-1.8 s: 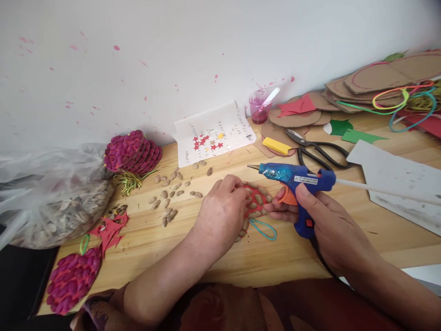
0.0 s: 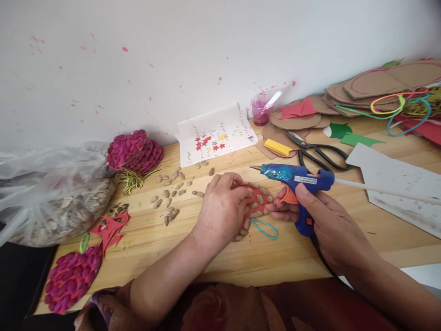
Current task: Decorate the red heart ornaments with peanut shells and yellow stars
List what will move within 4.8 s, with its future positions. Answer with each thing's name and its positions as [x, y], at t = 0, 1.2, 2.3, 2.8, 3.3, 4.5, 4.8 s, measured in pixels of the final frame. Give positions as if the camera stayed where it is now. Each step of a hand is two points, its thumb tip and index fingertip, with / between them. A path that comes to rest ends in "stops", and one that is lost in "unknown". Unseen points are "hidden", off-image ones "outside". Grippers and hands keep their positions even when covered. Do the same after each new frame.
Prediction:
blue hot glue gun: [301, 180] [300, 179] [301, 179] [300, 179] [299, 179] [312, 184] [303, 180]
left hand: [248, 195]/[251, 199] [245, 195]/[251, 198] [240, 194]/[248, 195] [247, 196]/[251, 197] [248, 195]/[250, 199] [225, 212]/[234, 207] [228, 209]/[232, 211]

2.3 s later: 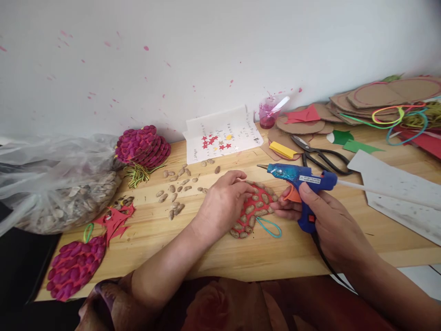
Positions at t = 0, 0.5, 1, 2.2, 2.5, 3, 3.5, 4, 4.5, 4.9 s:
blue hot glue gun: [306, 179] [306, 179] [305, 179] [317, 184] [308, 181] [309, 181] [307, 180] [308, 177] [307, 197] [304, 198]
tan peanut shell: hidden hidden hidden hidden hidden hidden hidden [243, 188] [233, 183] [233, 185]
left hand: [245, 192]/[254, 193] [251, 194]/[255, 195] [252, 194]/[255, 198] [230, 209]/[239, 205] [233, 206]/[237, 208] [242, 199]/[243, 204] [240, 199]/[243, 204] [242, 189]/[240, 189] [235, 185]/[233, 186] [235, 185]/[235, 185]
right hand: [296, 183]/[289, 193] [296, 182]/[288, 193] [295, 183]/[287, 193] [306, 189]/[295, 193] [299, 183]/[287, 186] [300, 184]/[289, 187] [298, 184]/[288, 188] [297, 181]/[283, 187] [296, 212]/[286, 236] [291, 214]/[289, 241]

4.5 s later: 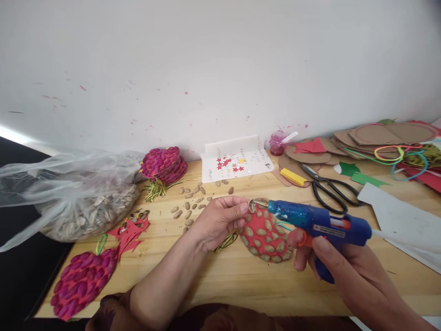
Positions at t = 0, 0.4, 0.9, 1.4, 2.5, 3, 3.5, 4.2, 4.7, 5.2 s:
blue hot glue gun: [322, 225] [319, 226] [319, 224] [321, 222] [317, 223] [318, 233] [316, 233] [319, 232] [317, 231] [313, 207]
tan peanut shell: [252, 206] [252, 208] [253, 208] [252, 207] [252, 208] [249, 204] [249, 203] [249, 204] [249, 204] [258, 214]
right hand: [313, 239]/[305, 264] [308, 241]/[307, 270] [307, 237]/[309, 267] [311, 235]/[311, 265] [307, 237]/[309, 266] [306, 246]/[308, 272] [305, 247]/[306, 273] [306, 247]/[307, 270] [307, 243]/[308, 271] [305, 212]/[296, 229]

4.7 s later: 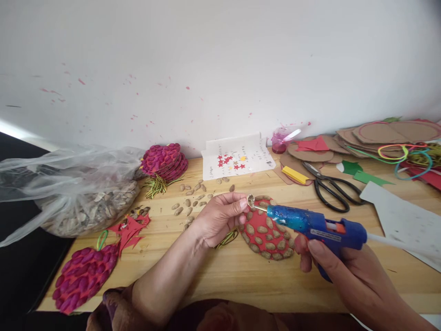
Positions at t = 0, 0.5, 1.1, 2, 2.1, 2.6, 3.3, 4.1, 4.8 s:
blue hot glue gun: [320, 229] [316, 206] [313, 209] stops
tan peanut shell: [251, 201] [260, 212] hidden hidden hidden hidden hidden hidden hidden
left hand: [251, 203]/[248, 205] [256, 213]/[256, 212] [254, 217]/[259, 222] [254, 218]/[258, 221] [255, 218]/[258, 221] [256, 219]/[259, 224] [256, 217]/[260, 218] [256, 216]/[260, 221] [256, 212]/[262, 209]
right hand: [309, 241]/[310, 269] [308, 211]/[298, 227] [305, 212]/[294, 224] stops

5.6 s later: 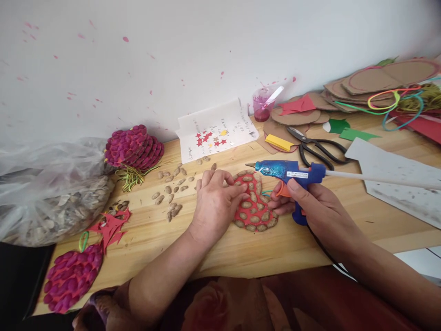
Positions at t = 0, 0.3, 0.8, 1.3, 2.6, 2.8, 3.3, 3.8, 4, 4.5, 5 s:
blue hot glue gun: [294, 174] [293, 173] [294, 173] [293, 173] [294, 174] [294, 173] [301, 173] [308, 193] [301, 195] [298, 194] [298, 193]
tan peanut shell: hidden hidden hidden hidden hidden hidden [248, 200] [228, 185] [230, 186] stops
left hand: [244, 192]/[246, 190] [245, 192]/[247, 191] [239, 188]/[244, 182] [242, 190]/[246, 185] [246, 204]/[246, 206] [248, 204]/[244, 207] [243, 199]/[245, 202] [228, 185]/[227, 187] [230, 186]/[231, 190] stops
right hand: [283, 179]/[276, 193] [283, 179]/[277, 194] [283, 179]/[276, 196] [283, 179]/[275, 195] [286, 178]/[278, 193] [284, 179]/[277, 193] [293, 181]/[281, 195] [297, 205]/[289, 226] [291, 207]/[289, 231] [288, 206]/[278, 217] [288, 206]/[280, 217]

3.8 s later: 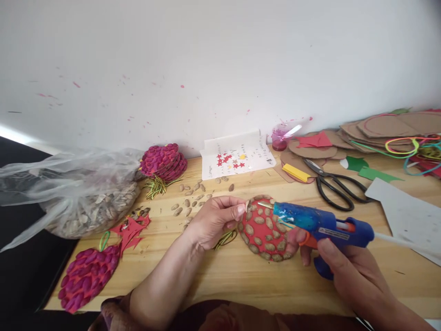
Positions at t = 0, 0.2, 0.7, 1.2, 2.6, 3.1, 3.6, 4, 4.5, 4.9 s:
blue hot glue gun: [327, 227] [319, 228] [317, 227] [316, 226] [314, 225] [312, 230] stops
right hand: [316, 238]/[307, 259] [310, 240]/[306, 265] [306, 238]/[296, 248] [306, 237]/[297, 248] [305, 236]/[297, 253] [304, 243]/[297, 257] stops

